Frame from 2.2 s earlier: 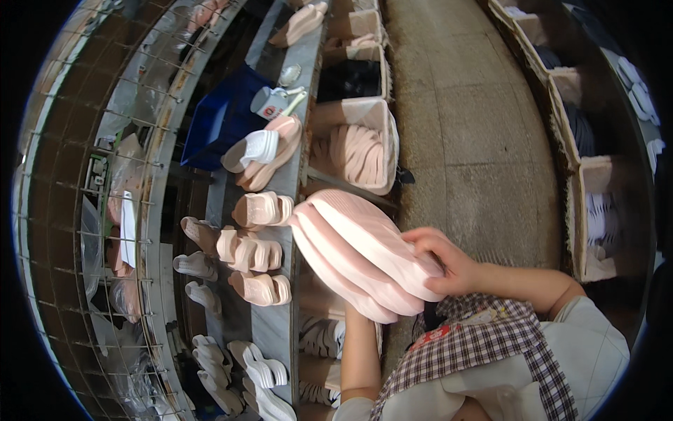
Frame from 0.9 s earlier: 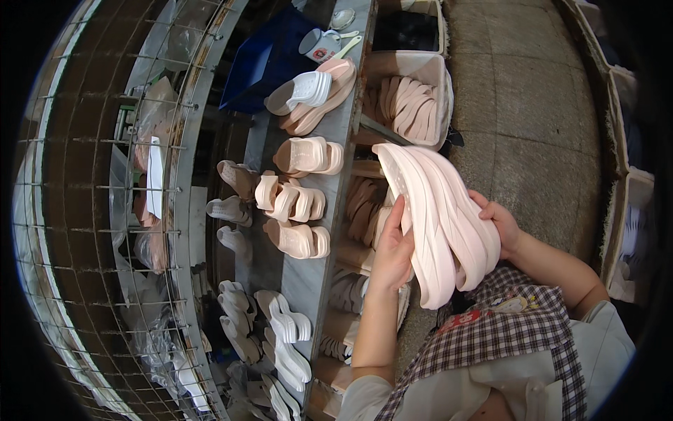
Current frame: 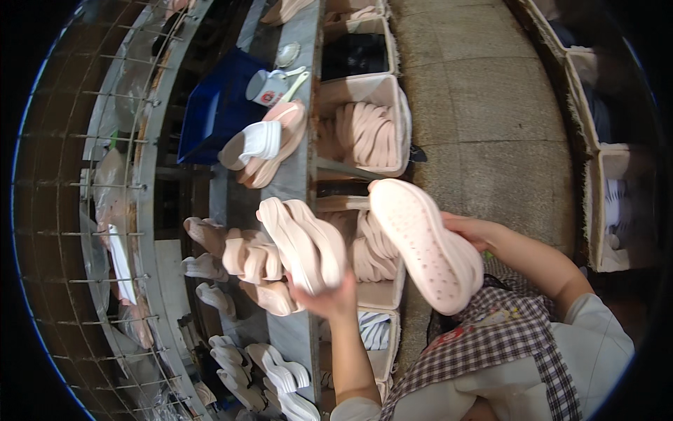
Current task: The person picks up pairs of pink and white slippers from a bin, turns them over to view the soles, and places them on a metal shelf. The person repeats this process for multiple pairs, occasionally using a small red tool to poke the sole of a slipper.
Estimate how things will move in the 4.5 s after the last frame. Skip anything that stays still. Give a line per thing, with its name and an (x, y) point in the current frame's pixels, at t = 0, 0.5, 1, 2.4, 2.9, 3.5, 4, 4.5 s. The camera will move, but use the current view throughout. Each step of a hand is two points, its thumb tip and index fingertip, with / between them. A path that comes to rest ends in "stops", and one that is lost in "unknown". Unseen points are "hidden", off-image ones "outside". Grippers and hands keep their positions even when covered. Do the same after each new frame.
stack of pink slipper soles: (426, 246) (451, 263) (450, 271) (340, 224) (330, 221) hidden hidden hidden
stack of pale pink slipper soles: (304, 244) (433, 279) (475, 306) (324, 227) hidden hidden hidden hidden
bunch of pink perforated soles: (206, 235) (206, 235) (206, 235) (206, 235) (206, 235) (219, 243) (200, 248) (370, 255)
left hand: (346, 264)/(293, 275) (446, 324)/(411, 271) (429, 313)/(440, 277) (349, 253)/(334, 239) (420, 326)/(432, 301) (219, 257)/(225, 250) (204, 277)/(208, 265) (384, 333)/(380, 296)
right hand: (436, 224)/(417, 216) (445, 234)/(425, 236) (459, 275)/(457, 285) (484, 269)/(486, 268) (515, 247)/(519, 243) (505, 273)/(509, 268) (452, 252)/(453, 239) (412, 261)/(404, 211)

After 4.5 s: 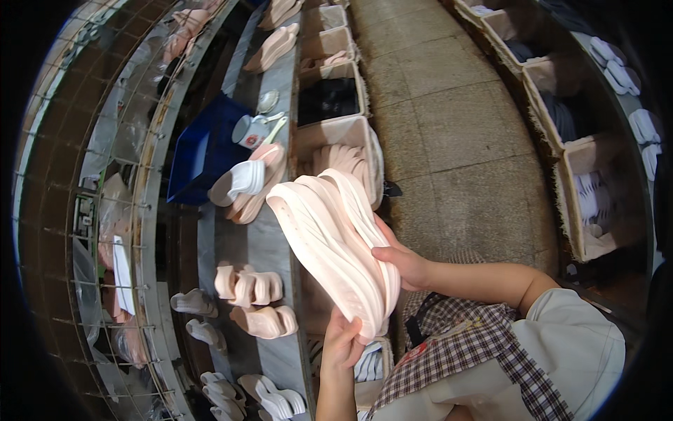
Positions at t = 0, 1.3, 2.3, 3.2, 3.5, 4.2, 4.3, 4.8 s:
bunch of pink perforated soles: (336, 250) (387, 257) (374, 252) (376, 254) (373, 256) (370, 263) (370, 265) (370, 272)
left hand: (357, 319)/(352, 292) (383, 256)/(386, 242) (349, 257)/(365, 237) (360, 263)/(360, 243) (360, 266)/(350, 246) (365, 272)/(353, 250) (365, 271)/(353, 249) (357, 262)/(363, 246)
right hand: (369, 246)/(362, 214) (419, 233)/(399, 238) (429, 263)/(400, 233) (424, 230)/(400, 219) (427, 249)/(411, 244) (430, 266)/(419, 255) (431, 268)/(419, 254) (425, 279)/(417, 259)

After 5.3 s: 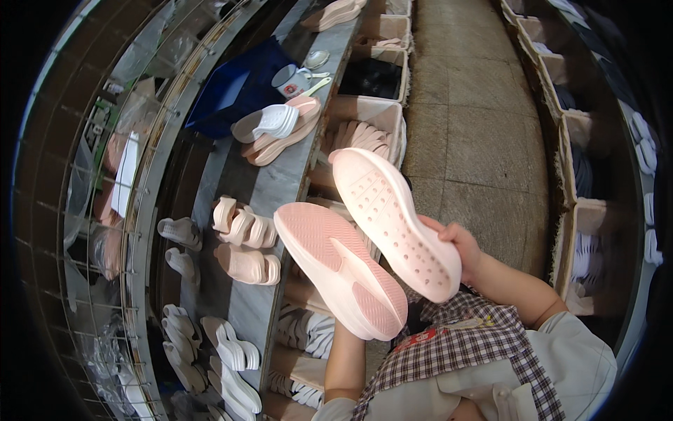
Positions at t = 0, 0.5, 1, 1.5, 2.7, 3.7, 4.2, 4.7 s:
bunch of pink perforated soles: (340, 270) (320, 288) (325, 284) (365, 276) (366, 261) (369, 257) (359, 253) (354, 251)
single pink perforated sole: (396, 223) (373, 225) (396, 217) (373, 275) (345, 277) (390, 267) (398, 269) (394, 261)
left hand: (345, 255)/(364, 238) (309, 278)/(335, 258) (320, 285)/(338, 264) (359, 277)/(362, 265) (343, 258)/(354, 246) (370, 264)/(379, 252) (371, 269)/(362, 256) (355, 266)/(355, 252)
right hand: (442, 235)/(402, 218) (407, 225)/(372, 221) (431, 223)/(394, 217) (389, 282)/(378, 264) (450, 283)/(452, 279) (402, 250)/(410, 250) (406, 255)/(407, 267) (429, 289)/(435, 272)

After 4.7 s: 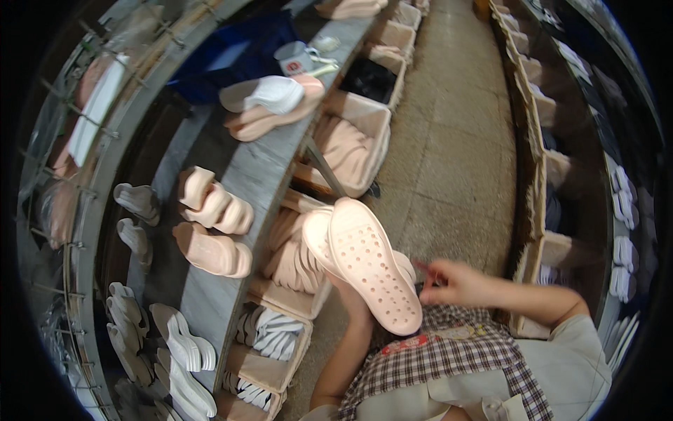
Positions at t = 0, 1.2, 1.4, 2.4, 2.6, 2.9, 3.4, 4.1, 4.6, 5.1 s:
bunch of pink perforated soles: (334, 250) (330, 281) (321, 279) (348, 267) (317, 272) (263, 313) (290, 314) (179, 276) (174, 262) (202, 289)
single pink perforated sole: (374, 266) (267, 77) stops
stack of pink slipper soles: (212, 201) (212, 201) (212, 201) (212, 201) (212, 201) (212, 201) (212, 201) (212, 201) (217, 197) (255, 172)
thin red pen-like tool: (431, 274) (379, 135) (417, 263) hidden hidden hidden hidden hidden hidden hidden
left hand: (336, 268)/(334, 252) (320, 279)/(337, 265) (313, 277)/(334, 259) (328, 267)/(331, 253) (306, 289)/(308, 259) (262, 301)/(272, 262) (276, 310)/(289, 280) (170, 275)/(176, 264) (166, 260)/(172, 247) (196, 289)/(205, 271)
right hand: (423, 299)/(427, 282) (372, 129)/(371, 140) (409, 266)/(413, 262) (379, 280)/(362, 250) (390, 248)/(355, 244) (389, 228)/(359, 237) (318, 298)/(304, 277) (247, 196)/(249, 196) (243, 206)/(242, 205) (298, 194)/(299, 195)

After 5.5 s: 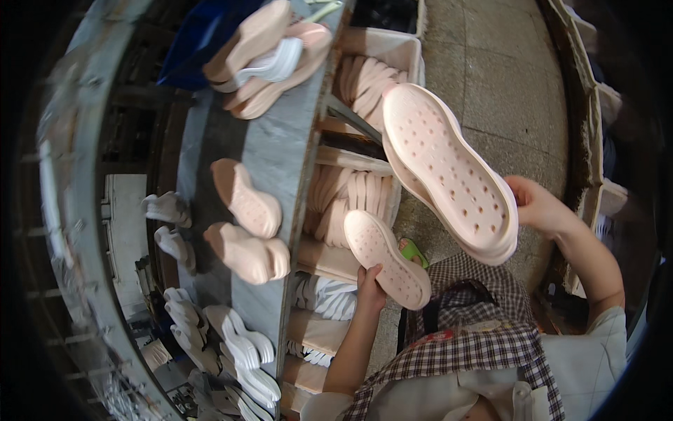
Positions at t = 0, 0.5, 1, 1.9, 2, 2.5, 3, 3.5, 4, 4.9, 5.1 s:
bunch of pink perforated soles: (387, 259) (292, 215) (292, 196) (290, 206) (287, 207) (296, 196) hidden hidden hidden hidden hidden
stack of pink slipper soles: (450, 174) (397, 212) (359, 220) (299, 218) (295, 219) (303, 217) (303, 217) hidden hidden hidden hidden
stack of white slipper soles: (167, 208) (167, 208) (167, 208) (167, 208) (167, 208) (167, 208) (167, 208) (167, 208) (174, 216) (314, 392) (355, 412)
left hand: (375, 265)/(374, 254) (290, 218)/(271, 216) (313, 214)/(295, 208) (291, 190)/(275, 183) (290, 191)/(272, 186) (308, 205)/(293, 199) (420, 290)/(420, 266) (187, 277)/(178, 273) (185, 214)/(177, 211) outside/(329, 392) outside/(354, 399)
right hand: (498, 221)/(487, 195) (433, 233)/(427, 212) (402, 232)/(397, 212) (394, 213)/(391, 208) (394, 212)/(391, 207) (390, 217)/(390, 213) (434, 277)/(434, 272) (455, 256)/(454, 250) (436, 312)/(437, 306) (380, 409)/(363, 357) outside/(365, 385)

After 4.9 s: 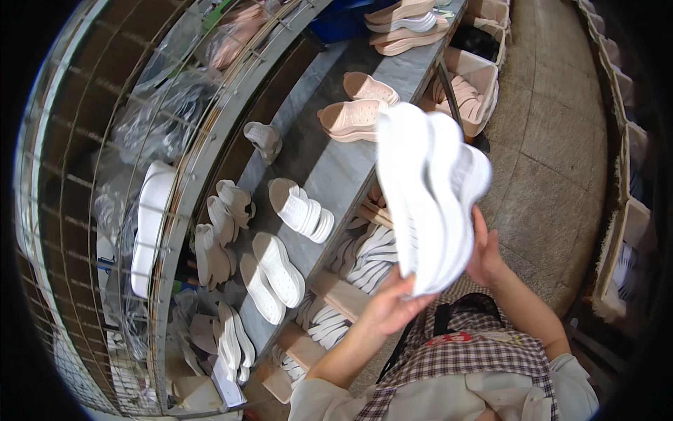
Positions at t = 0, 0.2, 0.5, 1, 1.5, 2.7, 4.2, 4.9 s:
stack of white slipper soles: (431, 198) (465, 242) (430, 269) (423, 281) (433, 284) (439, 276) (416, 283) (436, 292)
left hand: (412, 276)/(420, 250) (441, 310)/(437, 277) (412, 248)/(420, 241) (408, 255)/(422, 258) (416, 261)/(429, 265) (414, 275)/(436, 257) (379, 269)/(400, 258) (402, 334)/(421, 299)
right hand: (496, 230)/(465, 206) (502, 259)/(467, 233) (465, 268)/(438, 260) (453, 267)/(422, 280) (459, 276)/(434, 284) (474, 299)/(477, 267) (478, 289)/(473, 252) (458, 279)/(449, 247)

